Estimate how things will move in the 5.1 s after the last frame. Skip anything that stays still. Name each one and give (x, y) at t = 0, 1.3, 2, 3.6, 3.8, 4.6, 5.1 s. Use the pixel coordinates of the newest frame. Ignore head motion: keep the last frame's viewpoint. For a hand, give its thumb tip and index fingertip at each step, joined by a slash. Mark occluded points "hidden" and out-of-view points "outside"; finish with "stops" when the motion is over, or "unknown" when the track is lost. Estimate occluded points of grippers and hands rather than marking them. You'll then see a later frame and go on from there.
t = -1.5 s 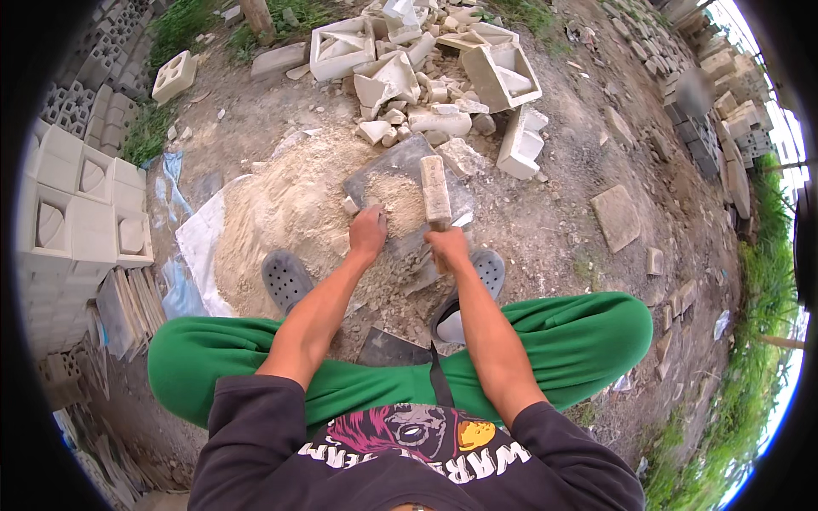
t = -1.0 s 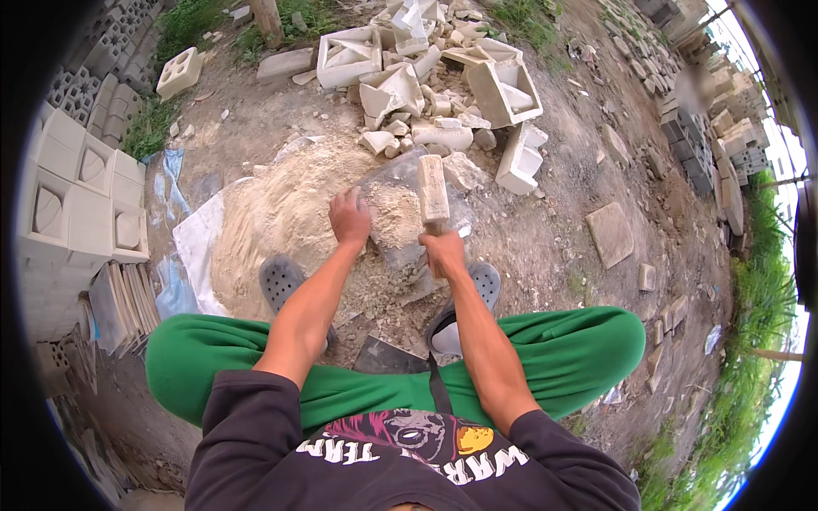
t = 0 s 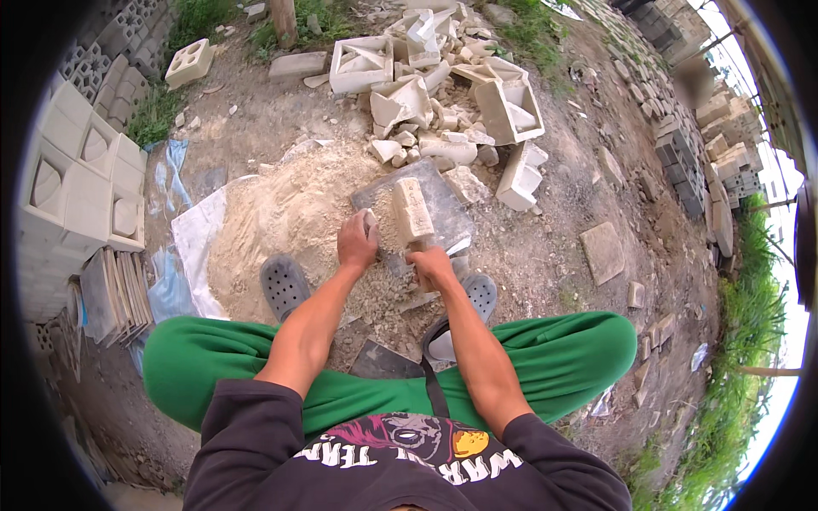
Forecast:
wooden block mallet: (413, 212) (439, 185) (418, 207) (425, 213) (431, 200) (434, 189) (431, 203)
small cream stone fragment: (369, 221) (389, 221) (390, 220) (398, 222) (394, 222) (391, 218) (382, 224)
left hand: (375, 226)/(364, 209) (396, 221)/(391, 221) (397, 220)/(391, 217) (405, 230)/(401, 222) (401, 230)/(397, 223) (396, 224)/(389, 212) (394, 231)/(389, 224)
right hand: (411, 259)/(416, 264) (418, 232)/(422, 240) (414, 249)/(419, 254) (423, 256)/(430, 260) (419, 248)/(424, 254) (419, 239)/(423, 244) (419, 247)/(423, 250)

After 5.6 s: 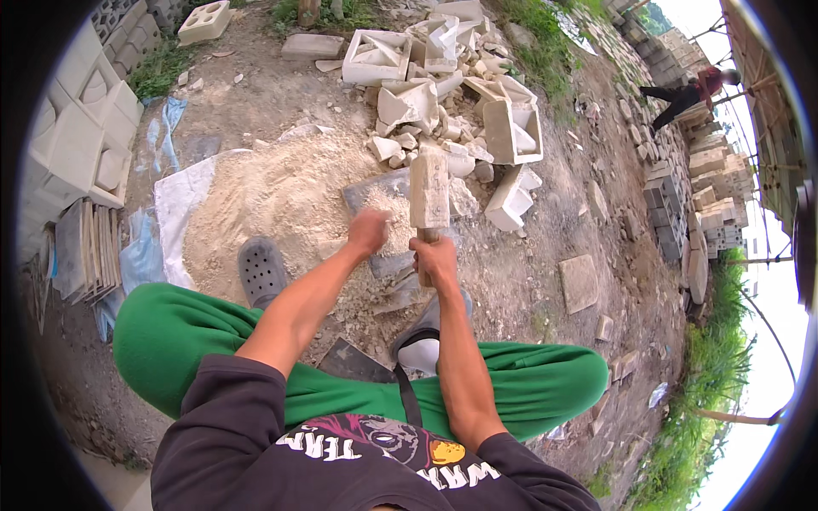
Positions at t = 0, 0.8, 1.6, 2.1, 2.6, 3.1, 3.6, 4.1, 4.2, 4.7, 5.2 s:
wooden block mallet: (429, 194) (407, 220) (415, 215) (421, 207) (420, 212) (424, 198) (433, 197) (421, 201) (404, 215) (399, 216) (398, 217)
small cream stone fragment: (383, 220) (362, 236) (380, 219) (378, 223) (377, 224) (382, 224) (377, 226) stops
left hand: (383, 225)/(388, 219) (371, 239)/(367, 225) (385, 218)/(382, 217) (381, 221)/(378, 221) stops
right hand: (411, 243)/(414, 250) (399, 263)/(403, 270) (392, 250)/(399, 256) (394, 247)/(399, 254) (401, 256)/(404, 265) (398, 242)/(401, 249) (402, 240)/(403, 247) (394, 245)/(397, 252) (389, 253)/(392, 261) stops

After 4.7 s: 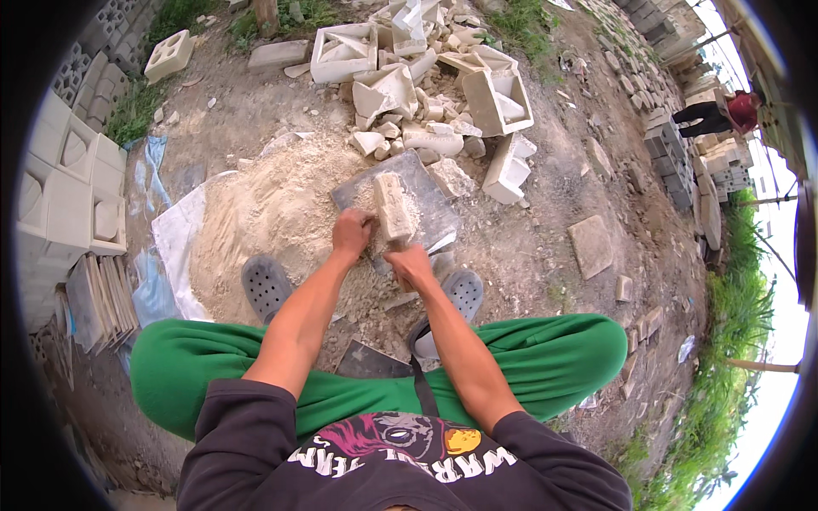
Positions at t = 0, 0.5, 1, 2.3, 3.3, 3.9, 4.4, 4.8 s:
wooden block mallet: (394, 208) (392, 210) (389, 209) (408, 193) (409, 200) (412, 178) (414, 187) (401, 207)
right hand: (390, 249)/(397, 255) (390, 254)/(398, 258) (389, 251)/(395, 258) (395, 240)/(400, 246) (395, 245)/(401, 250) (397, 232)/(403, 238) (400, 237)/(405, 243) (402, 256)/(409, 261)

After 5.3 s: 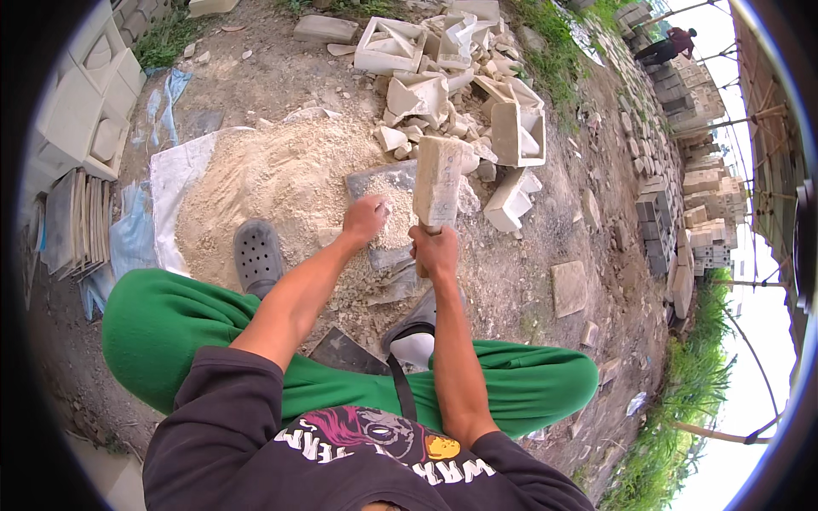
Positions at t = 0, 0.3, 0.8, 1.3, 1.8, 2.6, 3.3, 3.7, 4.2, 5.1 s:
wooden block mallet: (437, 184) (403, 211) (403, 213) (434, 189) (430, 196) (402, 210) (410, 212) (407, 215) (443, 181) (412, 211)
small cream stone fragment: (382, 208) (362, 215) (369, 218) (373, 206) hidden hidden hidden hidden hidden hidden
oblong cream stone chunk: (327, 236) (327, 236) (327, 236) (327, 236) (327, 236) (342, 237) (351, 214) (383, 221) (382, 219) (386, 212)
left hand: (385, 211)/(386, 205) (365, 214)/(365, 208) (376, 220)/(376, 216) (378, 207)/(375, 205) (385, 237)/(381, 234) (342, 249)/(339, 224) (344, 225)/(330, 206) (373, 232)/(368, 205) (373, 225)/(375, 207) (369, 223)/(375, 215)
right hand: (411, 232)/(414, 238) (393, 254)/(397, 262) (394, 258)/(399, 267) (407, 234)/(409, 242) (412, 246)/(415, 255) (392, 255)/(396, 261) (389, 255)/(392, 260) (385, 255)/(388, 260) (412, 225)/(415, 229) (395, 254)/(401, 257)

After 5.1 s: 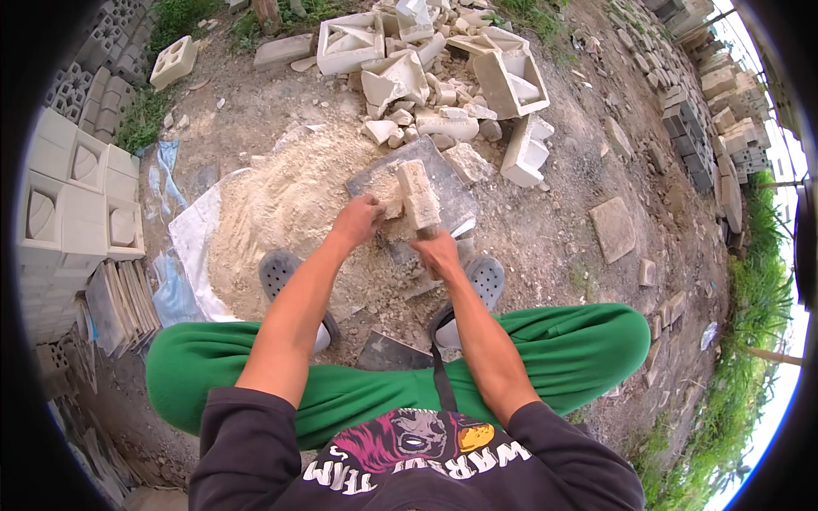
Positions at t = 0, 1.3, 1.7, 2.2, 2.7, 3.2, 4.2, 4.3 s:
wooden block mallet: (418, 197) (420, 163) (409, 191) (423, 196) (420, 186) (422, 184) (419, 184) (409, 200)
right hand: (414, 244)/(421, 245) (413, 214)/(417, 218) (412, 240)/(422, 242) (406, 239)/(413, 243) (410, 229)/(418, 229) (413, 230)/(421, 234) (412, 231)/(422, 235) (414, 243)/(424, 252)

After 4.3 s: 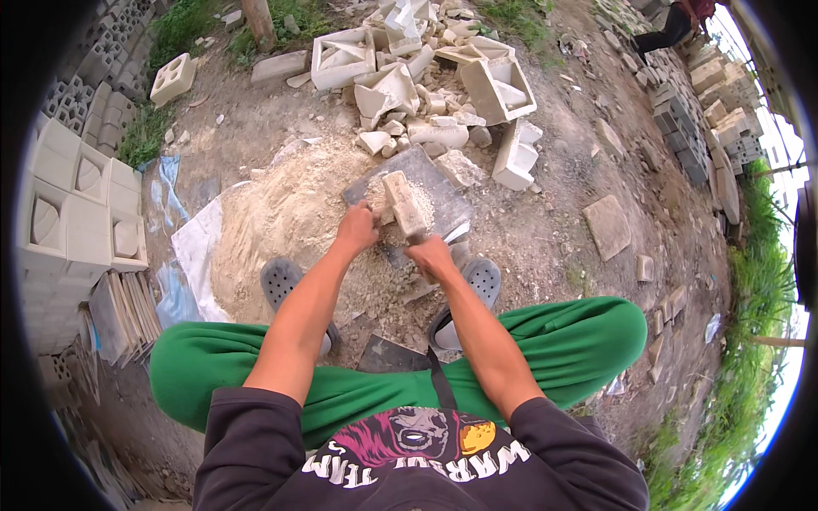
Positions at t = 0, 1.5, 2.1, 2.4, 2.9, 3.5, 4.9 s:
wooden block mallet: (404, 206) (436, 198) (433, 188) (425, 187) (426, 189) (408, 205) (423, 166)
oblong cream stone chunk: (382, 216) (363, 188) (377, 211) (380, 214) stops
left hand: (373, 227)/(377, 220) (368, 202)/(355, 184) (385, 219)/(370, 200) (379, 225)/(371, 206) (385, 226)/(372, 211) stops
right hand: (410, 248)/(420, 256) (422, 239)/(425, 248) (421, 234)/(426, 244) (405, 235)/(410, 243) (407, 236)/(411, 243) (403, 246)/(408, 251) (405, 217)/(410, 222)

